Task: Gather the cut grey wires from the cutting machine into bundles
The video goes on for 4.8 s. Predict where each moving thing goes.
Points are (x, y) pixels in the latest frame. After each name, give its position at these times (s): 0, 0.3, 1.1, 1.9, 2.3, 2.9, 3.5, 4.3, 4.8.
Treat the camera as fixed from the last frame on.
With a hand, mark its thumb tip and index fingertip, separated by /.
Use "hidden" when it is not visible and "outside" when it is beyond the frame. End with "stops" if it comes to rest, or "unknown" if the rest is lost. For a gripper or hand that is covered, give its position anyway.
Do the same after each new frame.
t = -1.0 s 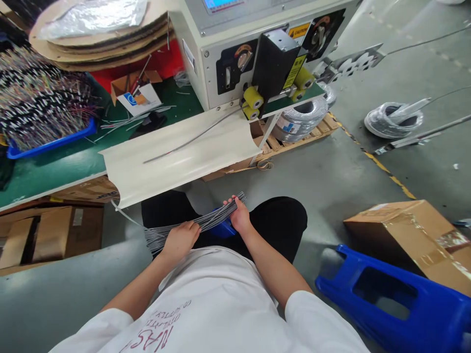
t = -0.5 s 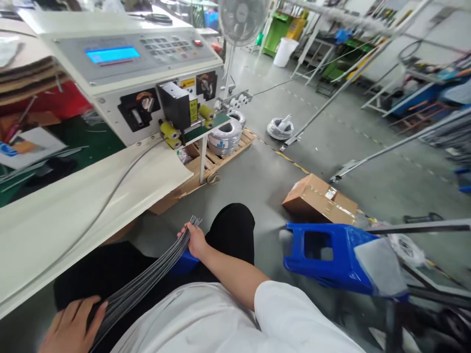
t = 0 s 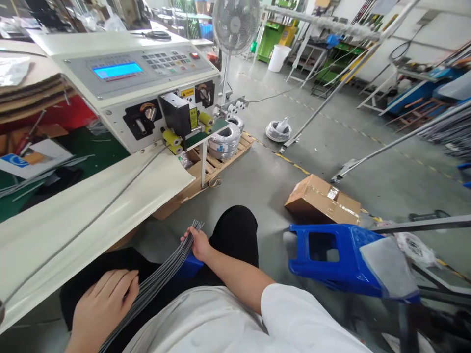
bundle of cut grey wires: (156, 279) (156, 280) (156, 277) (160, 274) (161, 273) (164, 272) (160, 274) (154, 280) (148, 286)
grey wire: (85, 227) (88, 238) (123, 276) (124, 293) hidden hidden hidden hidden hidden
grey wire: hidden hidden hidden (114, 192) (114, 192) (101, 218) (117, 227) (128, 294) hidden
left hand: (132, 281)/(137, 276) (132, 220)/(124, 204) (124, 283)/(128, 270) (125, 289)/(124, 282) (111, 293)/(108, 299) (151, 197)/(137, 180) (149, 207)/(137, 194) (157, 282)/(155, 288) unknown

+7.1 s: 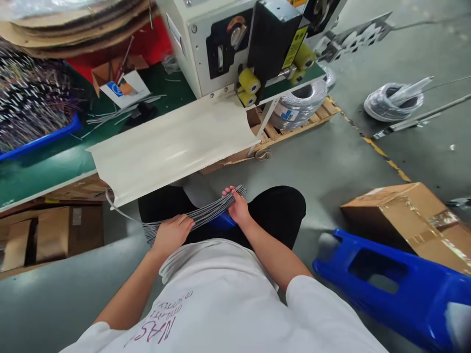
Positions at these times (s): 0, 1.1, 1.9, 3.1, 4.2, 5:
grey wire: hidden (159, 155) (162, 154) (177, 217) hidden hidden
grey wire: hidden hidden hidden (202, 115) (202, 115) (177, 169)
left hand: (192, 223)/(190, 224) (177, 219)/(183, 218) (199, 152)/(187, 128) (202, 215)/(202, 213) unknown

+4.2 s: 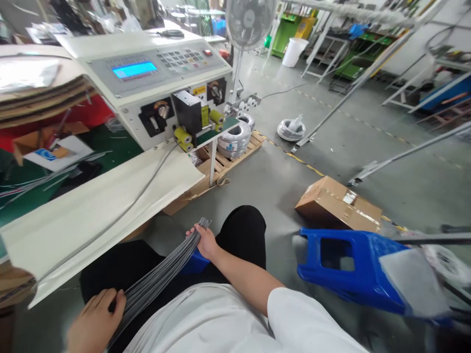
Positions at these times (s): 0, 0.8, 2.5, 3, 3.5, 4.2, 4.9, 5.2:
bundle of cut grey wires: (156, 279) (173, 267) (158, 277) (159, 279) (162, 274) (162, 270) (161, 273) (160, 273)
grey wire: (110, 226) (129, 222) hidden hidden hidden hidden hidden hidden
grey wire: hidden hidden (99, 228) (99, 228) (111, 222) (131, 288) (128, 290) (127, 292)

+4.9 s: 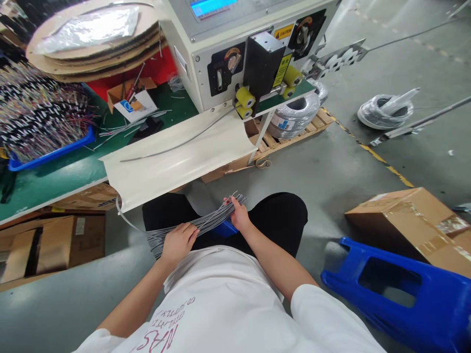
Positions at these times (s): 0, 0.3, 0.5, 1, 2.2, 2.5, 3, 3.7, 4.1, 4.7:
grey wire: (180, 145) (180, 145) (180, 145) (180, 145) (180, 224) (176, 228) hidden hidden hidden hidden
grey wire: hidden hidden hidden hidden hidden (167, 164) (167, 164) (167, 164) (165, 167) (186, 203)
left hand: (197, 232)/(196, 233) (194, 232)/(194, 233) (186, 233)/(185, 227) (173, 230)/(173, 226) (197, 224)/(194, 227) (193, 228)/(190, 230) (177, 227)/(174, 225) (192, 213)/(197, 209) (191, 165)/(183, 147) (192, 205)/(191, 204)

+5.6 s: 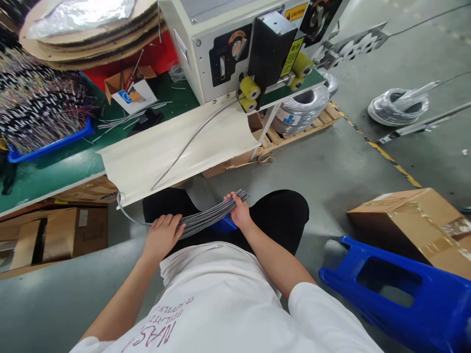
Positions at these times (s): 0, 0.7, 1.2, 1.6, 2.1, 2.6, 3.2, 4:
grey wire: (191, 140) (191, 140) (166, 162) (174, 169) (181, 218) (178, 222) hidden hidden
grey wire: hidden hidden hidden hidden hidden (210, 120) (210, 120) (168, 156)
left hand: (182, 225)/(180, 217) (184, 214)/(190, 209) (198, 153)/(193, 134) (198, 174)/(189, 149) (189, 222)/(190, 219) (191, 229)/(193, 226) (165, 223)/(166, 220) (190, 165)/(181, 143)

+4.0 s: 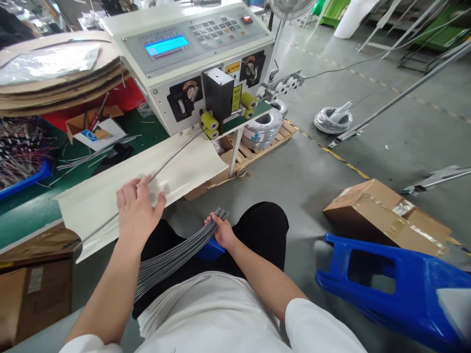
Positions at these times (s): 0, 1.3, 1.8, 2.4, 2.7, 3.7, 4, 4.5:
grey wire: (140, 188) (162, 268) hidden hidden hidden hidden hidden hidden
grey wire: hidden hidden (128, 199) (128, 199) (128, 199) (158, 240) (153, 262) (151, 263)
left hand: (162, 196)/(150, 176) (166, 270)/(166, 268) (155, 272)/(158, 264) (154, 266)/(164, 256) (166, 249)/(175, 239) (161, 242)/(163, 236) (167, 264)/(168, 259) (160, 265)/(160, 258)

